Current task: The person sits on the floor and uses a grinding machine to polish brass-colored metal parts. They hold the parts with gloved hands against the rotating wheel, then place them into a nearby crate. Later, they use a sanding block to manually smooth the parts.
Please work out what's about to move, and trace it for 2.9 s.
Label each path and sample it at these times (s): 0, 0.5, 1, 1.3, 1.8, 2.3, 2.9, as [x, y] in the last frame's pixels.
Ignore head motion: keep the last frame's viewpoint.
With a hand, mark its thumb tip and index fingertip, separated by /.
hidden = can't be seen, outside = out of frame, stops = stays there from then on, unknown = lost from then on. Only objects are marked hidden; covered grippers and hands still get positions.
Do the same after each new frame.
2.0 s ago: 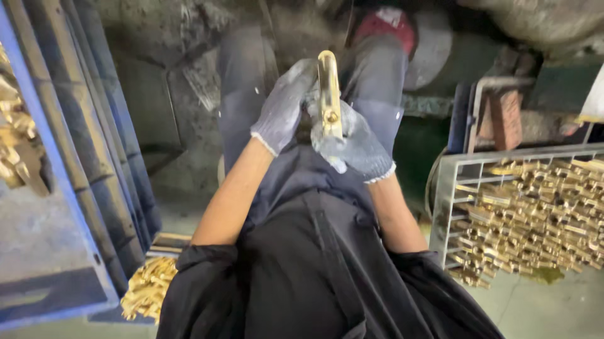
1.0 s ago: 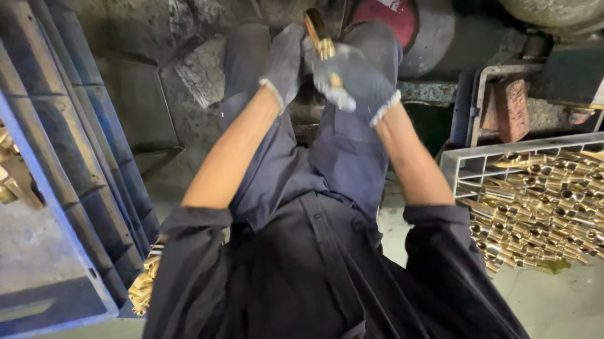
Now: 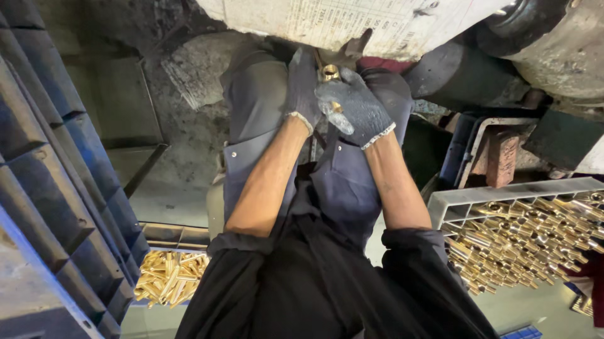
polished brass faucet spout: [329, 75] [341, 89] [364, 219] [364, 215] [355, 206] [352, 210] [368, 208]
left hand: [306, 52]/[321, 50] [316, 55]/[325, 60] [353, 203]/[363, 190] [355, 202]/[364, 187] [340, 181]/[347, 165] [338, 196]/[351, 174] [348, 203]/[361, 172]
right hand: [328, 102]/[323, 94] [341, 104]/[332, 82] [338, 257]/[346, 214] [336, 254]/[345, 209] [351, 258]/[356, 206] [353, 250]/[359, 214] [375, 233]/[396, 218]

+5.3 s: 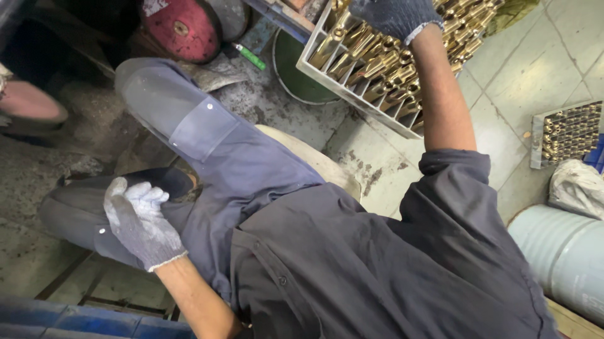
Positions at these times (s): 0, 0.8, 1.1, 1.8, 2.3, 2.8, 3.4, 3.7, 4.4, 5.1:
polished brass faucet spout: hidden [362, 10] [366, 17] [137, 204] [160, 214] [158, 190] [124, 134] [122, 107] [130, 101] [113, 101]
left hand: [115, 196]/[119, 180] [114, 191]/[113, 173] [108, 187]/[113, 169] [85, 250]/[76, 221] [107, 247]/[95, 208] [83, 222]/[76, 177] [79, 135]/[95, 115] [103, 106]/[113, 100] [123, 106]/[121, 99] [107, 102]/[113, 90]
right hand: [352, 6]/[366, 5] [381, 9]/[375, 10] outside [173, 165]/[169, 161] [206, 201]/[197, 196] [225, 182]/[200, 182] [168, 160]/[139, 143] [137, 119]/[133, 113] [151, 118]/[134, 119] [106, 106]/[101, 108]

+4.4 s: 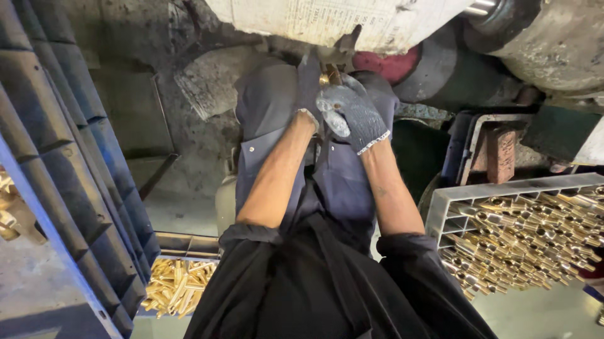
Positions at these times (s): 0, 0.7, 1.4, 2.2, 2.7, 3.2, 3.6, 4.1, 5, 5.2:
polished brass faucet spout: [330, 77] [327, 66] [355, 233] [346, 218] [343, 209] [343, 211] [344, 215] [347, 221] [343, 156] [329, 96]
left hand: [316, 65]/[318, 56] [312, 47]/[322, 45] [354, 241]/[376, 195] [342, 193]/[361, 163] [337, 180]/[355, 154] [335, 180]/[355, 163] [336, 203]/[358, 175] [346, 228]/[367, 192] [334, 115]/[349, 107] [325, 62]/[326, 67]
right hand: [331, 110]/[324, 96] [338, 82]/[333, 77] [336, 268]/[345, 203] [333, 276]/[342, 194] [333, 270]/[340, 191] [335, 272]/[341, 195] [330, 255]/[348, 204] [330, 252]/[342, 198] [330, 205]/[344, 148] [330, 125]/[323, 123]

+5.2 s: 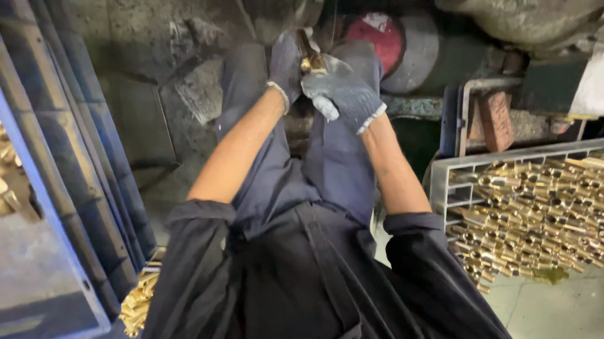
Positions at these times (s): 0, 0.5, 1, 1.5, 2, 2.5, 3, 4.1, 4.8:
polished brass faucet spout: [310, 57] [305, 52] [307, 60] [306, 57] [325, 129] [348, 153] [352, 166] [322, 65] [323, 59]
left hand: [304, 29]/[306, 34] [311, 37]/[318, 37] [309, 41]/[317, 40] [306, 36]/[316, 34] [281, 97]/[299, 80] [312, 182]/[311, 168] [309, 179]/[307, 161] [296, 26]/[319, 39] [301, 29]/[317, 27]
right hand: [310, 78]/[305, 80] [308, 80]/[299, 65] [305, 89]/[298, 76] [303, 83]/[296, 70] [347, 188]/[327, 117] [363, 168]/[344, 141] [366, 164]/[334, 150] [323, 92]/[327, 86] [313, 57]/[317, 69]

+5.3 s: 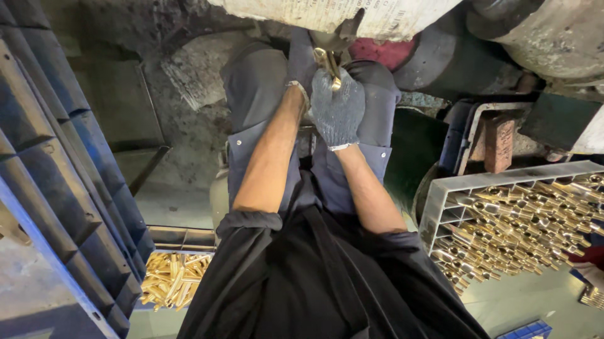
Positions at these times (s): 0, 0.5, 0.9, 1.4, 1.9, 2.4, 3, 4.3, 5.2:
polished brass faucet spout: [327, 64] [327, 64] [336, 69] [345, 200] [351, 202] [343, 184] [335, 166] [319, 62] [317, 70]
left hand: [298, 20]/[322, 23] [303, 15]/[323, 26] [301, 30]/[320, 49] [324, 167]/[338, 146] [342, 172]/[361, 159] [332, 150]/[353, 139] [313, 118]/[334, 122] [313, 26]/[320, 32] [310, 23]/[322, 32]
right hand: [320, 72]/[323, 79] [320, 76]/[324, 80] [345, 103]/[341, 96] [341, 228]/[343, 210] [333, 225]/[351, 203] [327, 210]/[344, 184] [332, 198]/[340, 171] [309, 74]/[314, 82] [303, 79]/[309, 88]

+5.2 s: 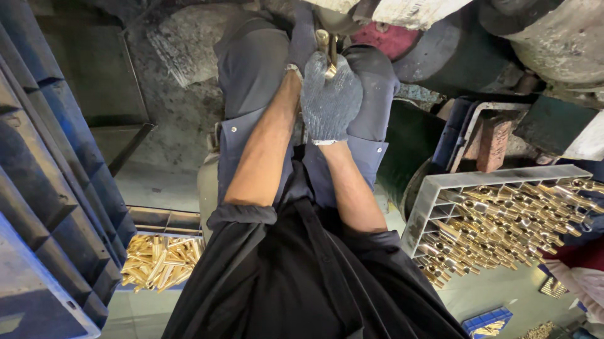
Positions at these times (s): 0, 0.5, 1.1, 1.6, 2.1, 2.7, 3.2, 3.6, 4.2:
polished brass faucet spout: [327, 49] [333, 48] [330, 23] [359, 188] [364, 201] [359, 136] [336, 27] stops
left hand: outside/[334, 7] outside/[335, 10] outside [347, 155]/[365, 130] [368, 179]/[389, 155] [343, 77]/[350, 80] outside/[317, 13] outside/[308, 8] outside
right hand: [317, 57]/[322, 68] [323, 54]/[328, 66] [324, 46]/[329, 46] [349, 222]/[347, 190] [339, 225]/[348, 204] [353, 173]/[355, 152] [362, 63]/[362, 36] [356, 55]/[356, 29] [356, 55]/[356, 34]

